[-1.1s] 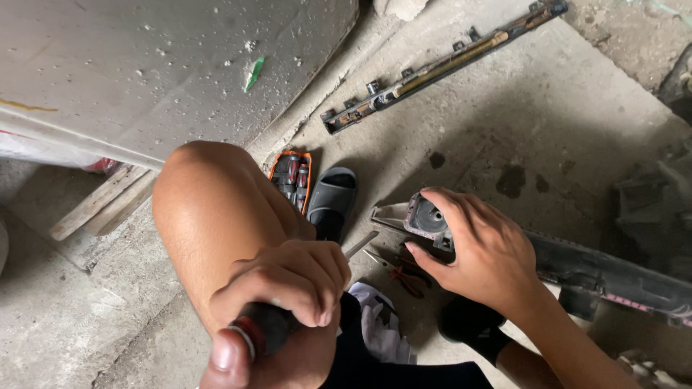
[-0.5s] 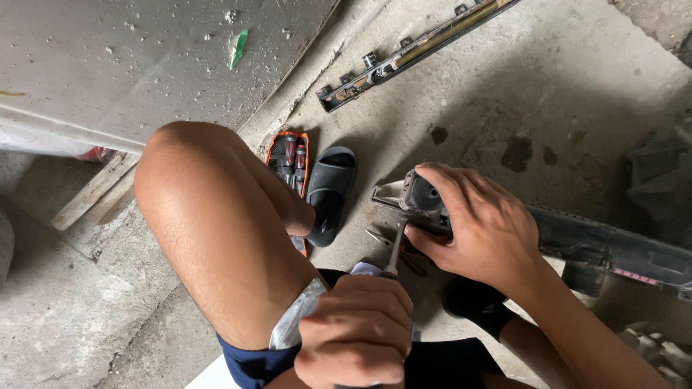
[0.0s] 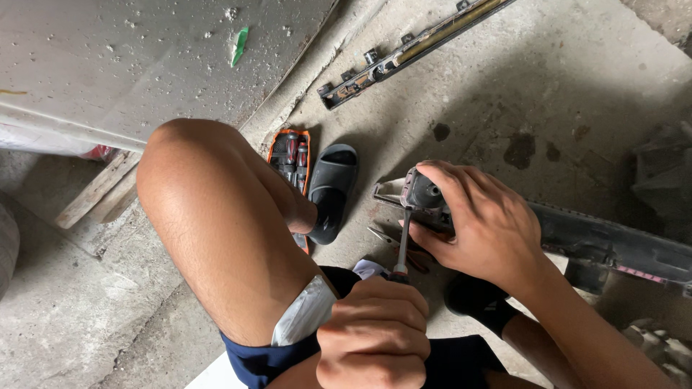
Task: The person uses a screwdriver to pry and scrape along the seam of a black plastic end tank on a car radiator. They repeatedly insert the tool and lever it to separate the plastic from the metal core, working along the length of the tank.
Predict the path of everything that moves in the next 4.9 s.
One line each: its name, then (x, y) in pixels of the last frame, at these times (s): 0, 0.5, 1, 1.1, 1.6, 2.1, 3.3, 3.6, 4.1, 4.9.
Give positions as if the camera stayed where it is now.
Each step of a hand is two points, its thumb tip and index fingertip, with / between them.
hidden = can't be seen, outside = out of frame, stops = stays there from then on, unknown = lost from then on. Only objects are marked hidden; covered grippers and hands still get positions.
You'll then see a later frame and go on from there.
flathead screwdriver with black and red handle: (398, 281) (400, 279) (409, 280) (411, 280) (427, 192) (367, 208) (425, 296) (426, 295) (436, 290) (486, 236)
left hand: (428, 380)/(415, 364) (436, 381)/(428, 363) (447, 382)/(439, 365) (458, 383)/(447, 362) (477, 174)/(470, 181) (301, 225)/(393, 218) outside/(466, 382) outside/(471, 381) outside/(486, 371) (600, 262)/(528, 250)
right hand: (413, 225)/(425, 160) (410, 224)/(426, 160) (407, 228)/(426, 161) (406, 229)/(425, 162) (427, 222)/(440, 196) (447, 190)/(440, 166) (446, 191)/(425, 164) (447, 192)/(427, 165) (422, 229)/(426, 161) (422, 206)/(436, 178)

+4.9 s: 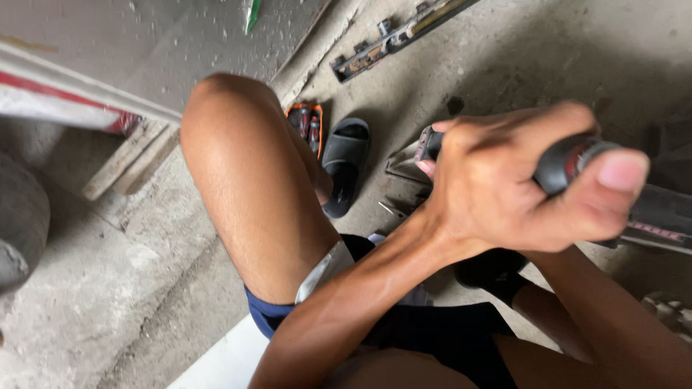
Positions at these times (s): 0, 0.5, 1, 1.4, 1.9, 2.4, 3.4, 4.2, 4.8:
flathead screwdriver with black and red handle: (519, 168) (497, 125) (452, 69) (540, 63) (627, 90) (680, 179) (629, 226) (609, 243) (622, 227)
left hand: (638, 173)/(559, 184) (586, 129)/(551, 77) outside/(464, 75) (549, 46)/(575, 99) (501, 6)/(504, 14) (499, 142)/(495, 132) (502, 125)/(494, 145) (503, 122)/(492, 148) (497, 122)/(483, 152)
right hand: (445, 164)/(460, 136) (443, 162)/(453, 124) (481, 132)/(470, 120) (544, 141)/(553, 78) (617, 135)/outside outside outside/(677, 265) outside/(638, 299) outside/(588, 255)

